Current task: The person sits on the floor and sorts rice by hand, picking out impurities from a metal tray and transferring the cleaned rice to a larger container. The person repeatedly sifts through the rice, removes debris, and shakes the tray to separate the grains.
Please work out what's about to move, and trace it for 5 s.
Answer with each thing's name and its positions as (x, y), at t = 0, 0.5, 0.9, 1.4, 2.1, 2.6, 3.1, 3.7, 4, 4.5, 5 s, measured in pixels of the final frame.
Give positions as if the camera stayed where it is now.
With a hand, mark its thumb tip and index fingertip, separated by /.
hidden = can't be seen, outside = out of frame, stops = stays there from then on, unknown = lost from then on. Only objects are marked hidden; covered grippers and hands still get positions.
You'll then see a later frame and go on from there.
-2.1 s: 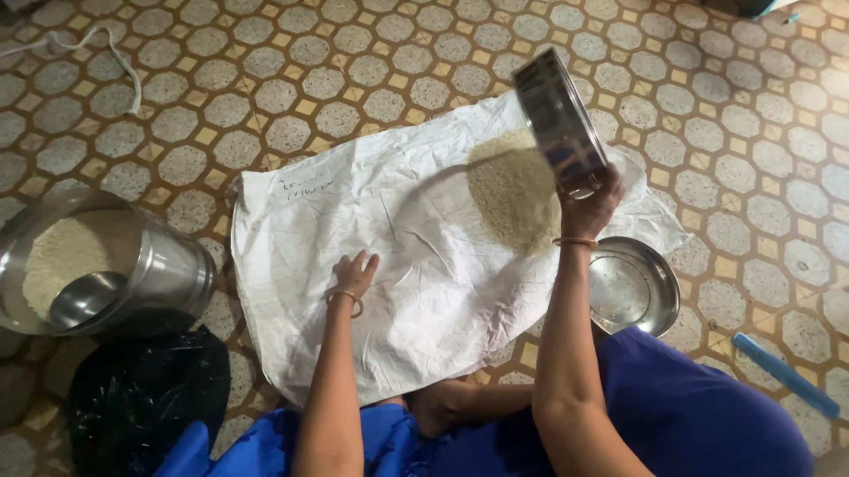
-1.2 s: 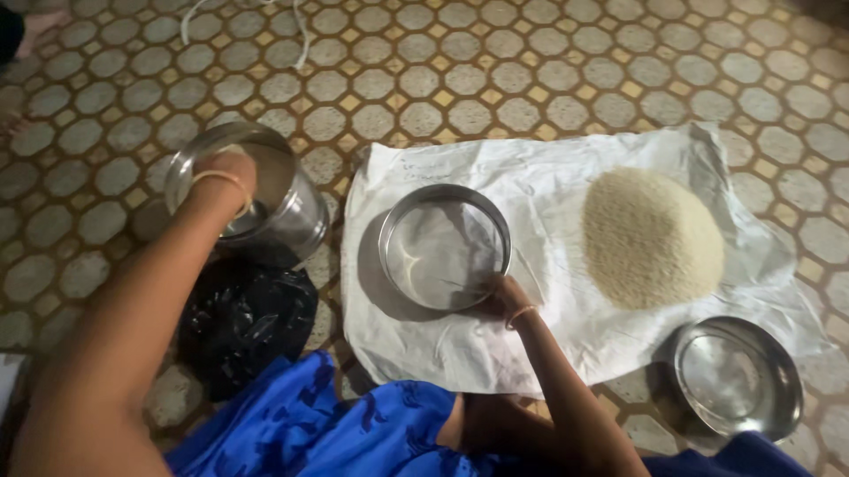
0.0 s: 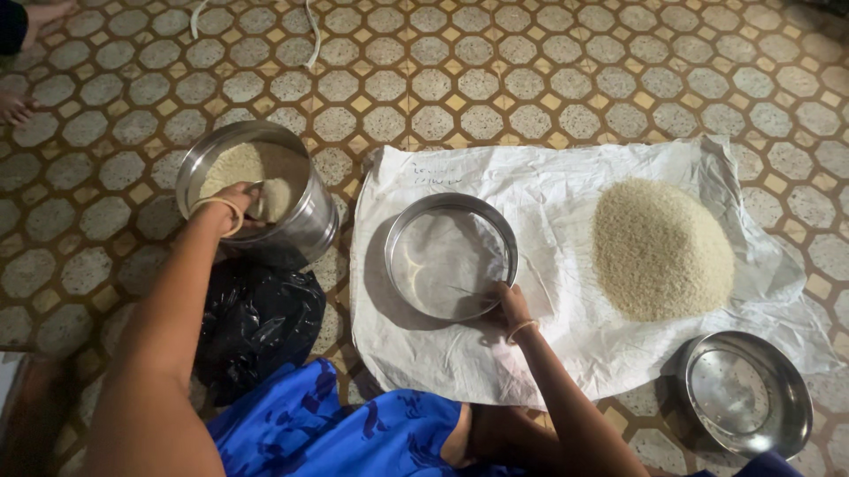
small steel bowl: (268, 200) (251, 167) (369, 194) (442, 208) (220, 156) (258, 202) (254, 158) (441, 200) (332, 139) (265, 213) (265, 213)
left hand: (259, 189)/(265, 186) (229, 161)/(233, 155) (353, 181)/(356, 168) (432, 210)/(468, 200) (211, 153)/(213, 130) (243, 211)/(247, 194) (238, 172)/(230, 138) (431, 204)/(462, 197) (326, 149)/(354, 126) (378, 157)/(369, 153) (390, 226)/(395, 232)
right hand: (497, 284)/(488, 291) (496, 283)/(488, 288) (495, 280)/(489, 285) (494, 280)/(489, 284) (496, 280)/(492, 283) (499, 281)/(495, 283) (497, 279)/(491, 281) (497, 277)/(493, 279) (494, 276)/(491, 279) (497, 266)/(492, 263) (519, 237)/(506, 242)

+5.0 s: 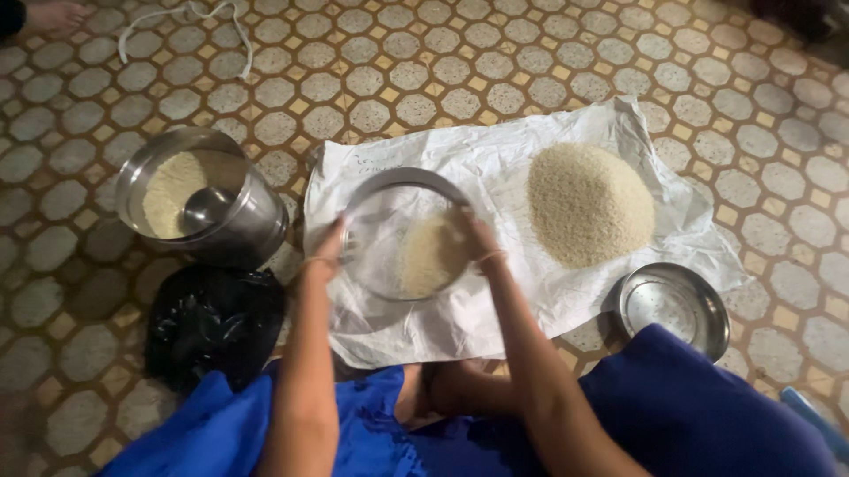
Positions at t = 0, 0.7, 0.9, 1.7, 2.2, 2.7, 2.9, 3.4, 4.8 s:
round steel sieve: (406, 235) (392, 235) (428, 231) (417, 238) (401, 239) (401, 240) (394, 239) (419, 240) (419, 248)
left hand: (339, 217)/(347, 223) (325, 226)/(330, 227) (369, 207)/(367, 205) (355, 223)/(352, 223) (337, 221)/(346, 224) (337, 231)/(344, 233) (327, 224)/(337, 228) (377, 202)/(356, 201) (377, 209)/(370, 203)
right hand: (463, 211)/(453, 218) (468, 203)/(448, 214) (506, 204)/(481, 211) (470, 218)/(469, 220) (454, 219)/(457, 217) (480, 216)/(454, 228) (466, 226)/(451, 231) (477, 231)/(470, 241) (476, 233)/(459, 243)

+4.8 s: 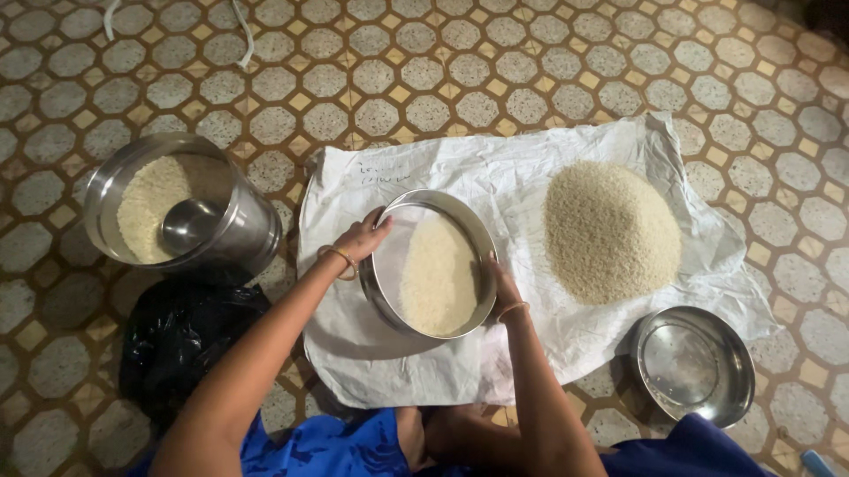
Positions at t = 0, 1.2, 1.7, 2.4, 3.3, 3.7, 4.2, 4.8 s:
left hand: (388, 220)/(379, 210) (367, 263)/(349, 241) (393, 265)/(406, 261) (404, 285)/(409, 288) (426, 295)/(438, 293) (402, 259)/(409, 261) (416, 265)/(424, 253) (401, 248)/(403, 246)
right hand: (491, 253)/(472, 260) (478, 260)/(479, 250) stops

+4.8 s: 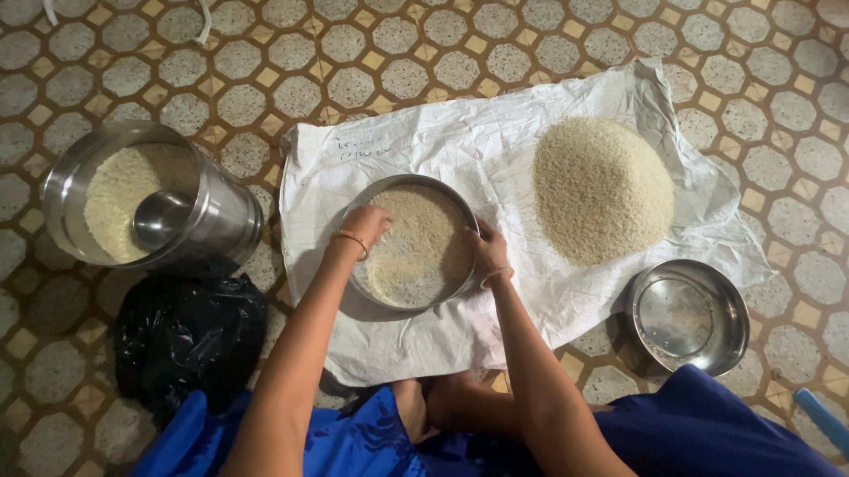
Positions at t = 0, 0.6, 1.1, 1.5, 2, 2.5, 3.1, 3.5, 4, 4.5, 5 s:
left hand: (390, 222)/(392, 219) (354, 263)/(339, 257) (386, 219)/(385, 207) (381, 237)/(385, 238) (386, 236)/(400, 220) (421, 247)/(432, 218) (450, 279)/(450, 270) (401, 223)/(413, 199) (399, 221)/(411, 203) (424, 239)/(428, 237) (418, 250)/(422, 225)

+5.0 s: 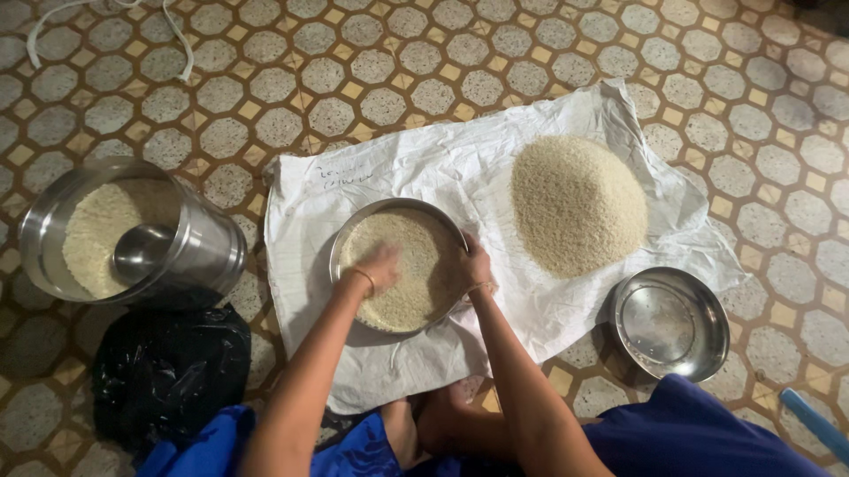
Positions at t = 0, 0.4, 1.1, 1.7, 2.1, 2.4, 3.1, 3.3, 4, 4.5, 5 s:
left hand: (402, 275)/(403, 250) (392, 258)/(384, 226) (442, 241)/(429, 219) (384, 257)/(395, 254) (388, 230)/(389, 215) (427, 256)/(432, 244) (441, 301)/(438, 292) (396, 285)/(400, 282) (399, 262)/(397, 245) (397, 234)/(390, 212) (425, 292)/(430, 290)

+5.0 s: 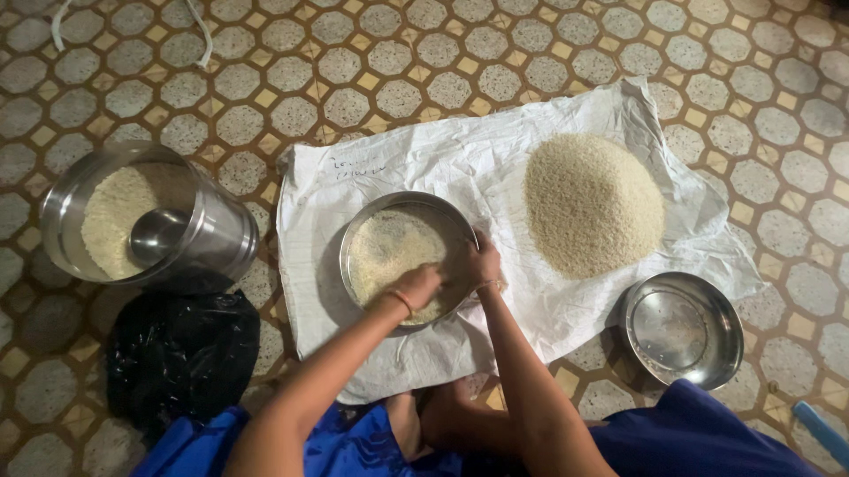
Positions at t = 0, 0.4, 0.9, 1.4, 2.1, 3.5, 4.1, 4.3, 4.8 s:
left hand: (435, 287)/(441, 285) (408, 252)/(407, 232) (393, 241)/(393, 234) (399, 246)/(377, 224) (439, 253)/(414, 237) (410, 287)/(411, 276) (386, 262)/(395, 268) (404, 321)/(423, 320) (369, 302)/(387, 309)

